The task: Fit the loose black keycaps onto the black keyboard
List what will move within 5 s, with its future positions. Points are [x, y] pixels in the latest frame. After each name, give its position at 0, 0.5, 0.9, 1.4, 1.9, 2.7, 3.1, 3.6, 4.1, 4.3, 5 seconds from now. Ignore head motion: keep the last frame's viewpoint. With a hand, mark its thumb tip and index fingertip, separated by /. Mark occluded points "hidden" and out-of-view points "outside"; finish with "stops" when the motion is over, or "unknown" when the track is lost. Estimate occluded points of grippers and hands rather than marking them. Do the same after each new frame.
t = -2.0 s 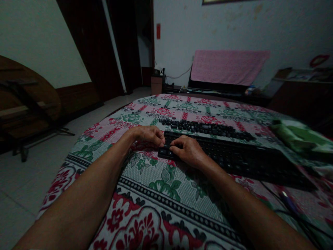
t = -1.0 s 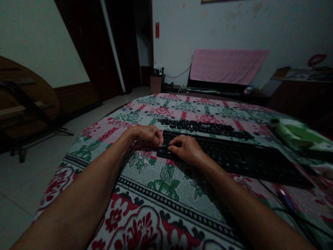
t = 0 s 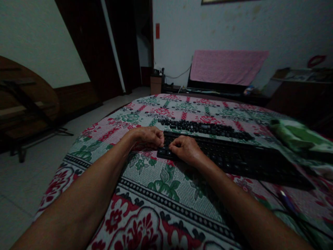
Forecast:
black keyboard: [227, 156] [227, 156] [226, 152] [218, 151] [217, 150] [216, 150] [217, 150] stops
left hand: [163, 146]/[161, 146] [165, 133]/[166, 133] [165, 137]/[168, 137] [157, 135]/[161, 132] [156, 133]/[159, 130] [157, 133]/[161, 130] [158, 130]/[160, 128] [174, 125]/[174, 124] [173, 126]/[173, 126] stops
right hand: [172, 146]/[170, 147] [183, 141]/[182, 139] [196, 141]/[196, 137] [191, 142]/[189, 136] [187, 144]/[186, 136] [191, 164]/[186, 138] [188, 158]/[186, 137] [191, 138]/[191, 137] stops

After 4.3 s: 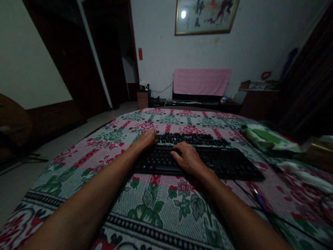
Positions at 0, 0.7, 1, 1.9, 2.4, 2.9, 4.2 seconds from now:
black keycap: hidden [157, 138] [158, 138] [151, 143] [146, 155] [143, 150] [141, 157]
left hand: [156, 140]/[156, 141] [156, 142]/[157, 141] [156, 141]/[156, 141] [148, 147]/[150, 145] [143, 158]/[148, 156] [142, 152]/[144, 151] [137, 159]/[142, 157]

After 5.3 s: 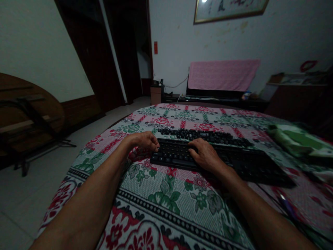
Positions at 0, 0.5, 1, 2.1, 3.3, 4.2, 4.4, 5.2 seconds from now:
black keycap: [158, 149] [158, 149] [158, 150] [159, 147] [156, 143] [160, 147] stops
left hand: [156, 151]/[158, 151] [156, 151]/[157, 151] [157, 152]/[157, 152] [158, 148]/[157, 150] [155, 144]/[156, 146] [157, 148]/[160, 147] stops
right hand: [191, 149]/[189, 146] [191, 149]/[189, 146] [191, 149]/[189, 145] [196, 147]/[190, 146] [188, 146]/[183, 143] [162, 147]/[161, 149] stops

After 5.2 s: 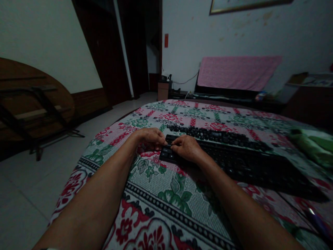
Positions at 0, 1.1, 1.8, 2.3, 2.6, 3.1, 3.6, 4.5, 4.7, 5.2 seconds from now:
black keycap: hidden hidden hidden hidden hidden hidden hidden [190, 135] [190, 135] [176, 144]
left hand: [168, 145]/[163, 146] [166, 145]/[165, 145] [167, 145]/[165, 146] [164, 145]/[164, 146] [164, 145]/[166, 146] [168, 146]/[166, 145] [178, 133]/[176, 134] [189, 138]/[190, 136] [189, 136]/[189, 134] [173, 146]/[176, 145]
right hand: [173, 147]/[172, 145] [172, 146]/[171, 145] [173, 146]/[171, 145] [172, 146]/[170, 145] [172, 147]/[170, 146] [173, 147]/[172, 148] [204, 143]/[200, 141] [208, 147]/[205, 145] [208, 147]/[205, 145] [198, 148]/[191, 145]

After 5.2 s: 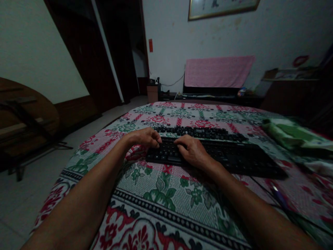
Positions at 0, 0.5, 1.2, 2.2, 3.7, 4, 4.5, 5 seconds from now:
black keyboard: [210, 154] [210, 154] [210, 154] [210, 154] [222, 155] stops
black keycap: [160, 144] [161, 147] [161, 145] [162, 144] [172, 144] [173, 142] [170, 147] [170, 149]
left hand: [157, 147]/[161, 145] [158, 150]/[161, 148] [158, 147]/[161, 146] [160, 143]/[163, 141] [161, 142]/[163, 139] [164, 139]/[165, 136] [169, 149]/[169, 151] [169, 148]/[169, 151]
right hand: [180, 145]/[175, 143] [171, 151]/[163, 147] [165, 149]/[161, 145] [163, 146]/[161, 142] [175, 145]/[173, 146] [176, 144]/[174, 146] [173, 146]/[170, 148] [175, 150]/[170, 148]

